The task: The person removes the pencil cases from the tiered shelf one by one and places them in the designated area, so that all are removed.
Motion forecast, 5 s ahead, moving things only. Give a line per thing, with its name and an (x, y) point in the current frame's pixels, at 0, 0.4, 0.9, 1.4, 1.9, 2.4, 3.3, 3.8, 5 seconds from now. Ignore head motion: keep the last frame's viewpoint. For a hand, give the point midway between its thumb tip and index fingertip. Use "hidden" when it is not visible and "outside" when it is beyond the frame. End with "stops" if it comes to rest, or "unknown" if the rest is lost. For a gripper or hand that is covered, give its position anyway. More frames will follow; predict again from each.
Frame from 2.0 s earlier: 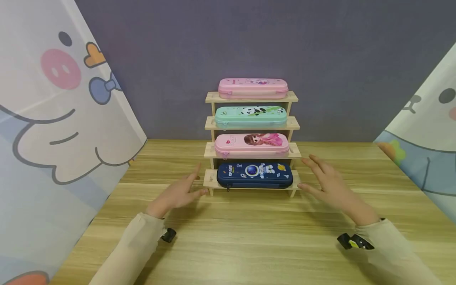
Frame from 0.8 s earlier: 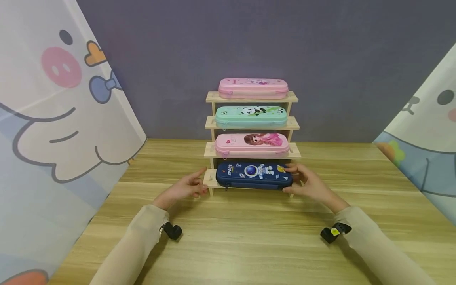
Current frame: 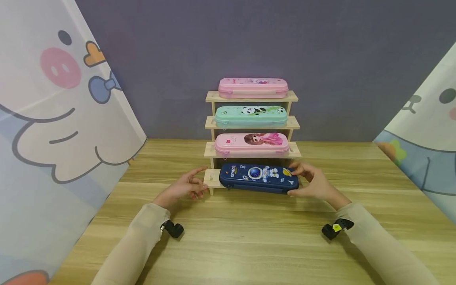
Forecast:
navy astronaut pencil case: (259, 176) (264, 176) (276, 165) (289, 143) (300, 131) (313, 122) (331, 121) (326, 133) (316, 150)
right hand: (295, 188) (303, 189) (316, 181) (328, 169) (329, 160) (337, 156) (346, 150) (340, 156) (330, 165)

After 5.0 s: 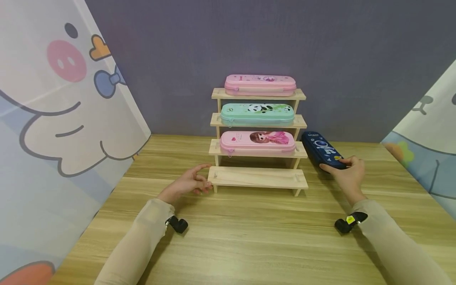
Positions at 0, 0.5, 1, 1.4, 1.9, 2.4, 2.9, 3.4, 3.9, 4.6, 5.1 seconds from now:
right hand: (336, 165) (335, 164) (331, 168) (331, 170) (333, 168) (339, 161) (340, 152) (327, 147) (313, 144) (294, 140) (288, 144)

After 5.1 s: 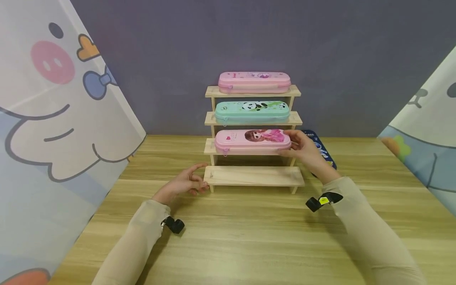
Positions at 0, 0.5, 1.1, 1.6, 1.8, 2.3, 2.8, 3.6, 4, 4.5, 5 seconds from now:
pink princess pencil case: (253, 139) (251, 142) (254, 146) (264, 144) (271, 141) (290, 137) (305, 132) (327, 119) (339, 110) (348, 111) (350, 118)
right hand: (283, 142) (283, 149) (287, 155) (302, 156) (309, 155) (331, 153) (348, 150) (367, 137) (375, 133) (378, 134) (377, 140)

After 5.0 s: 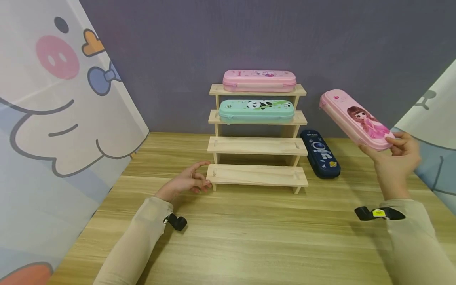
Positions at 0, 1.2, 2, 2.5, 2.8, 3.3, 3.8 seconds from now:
pink princess pencil case: (356, 119) (354, 135) (353, 144) (349, 147) (348, 148) (346, 152) (349, 152)
right hand: (383, 142) (374, 152) (370, 159) (366, 162) (362, 164) (361, 166) (367, 162)

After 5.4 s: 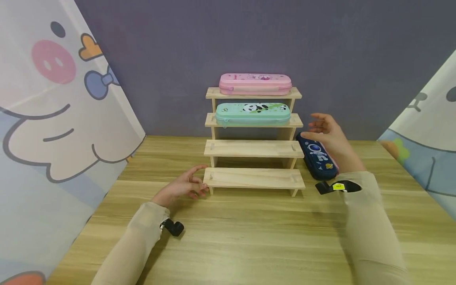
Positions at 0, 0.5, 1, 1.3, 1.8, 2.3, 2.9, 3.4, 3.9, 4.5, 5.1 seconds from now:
mint green panda pencil case: (253, 112) (253, 112) (253, 113) (253, 113) (253, 114) (253, 117) (266, 119) (287, 118) (310, 118) (324, 119) (341, 120)
right hand: (309, 123) (293, 114) (284, 109) (280, 111) (281, 116) (282, 121) (298, 127) (321, 129) (344, 132) (359, 136) (375, 137)

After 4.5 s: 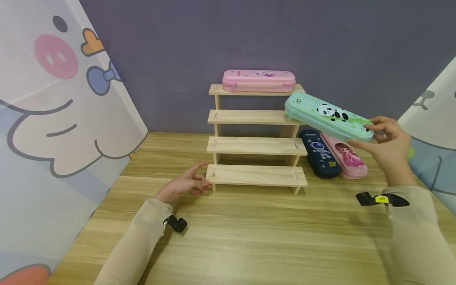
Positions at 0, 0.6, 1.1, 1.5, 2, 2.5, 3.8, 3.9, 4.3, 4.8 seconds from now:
mint green panda pencil case: (328, 116) (345, 117) (357, 117) (360, 121) (370, 126) (374, 136) (368, 154) stops
right hand: (364, 134) (380, 135) (389, 137) (389, 142) (392, 145) (396, 151) (385, 170) (385, 171) (391, 169) (393, 138)

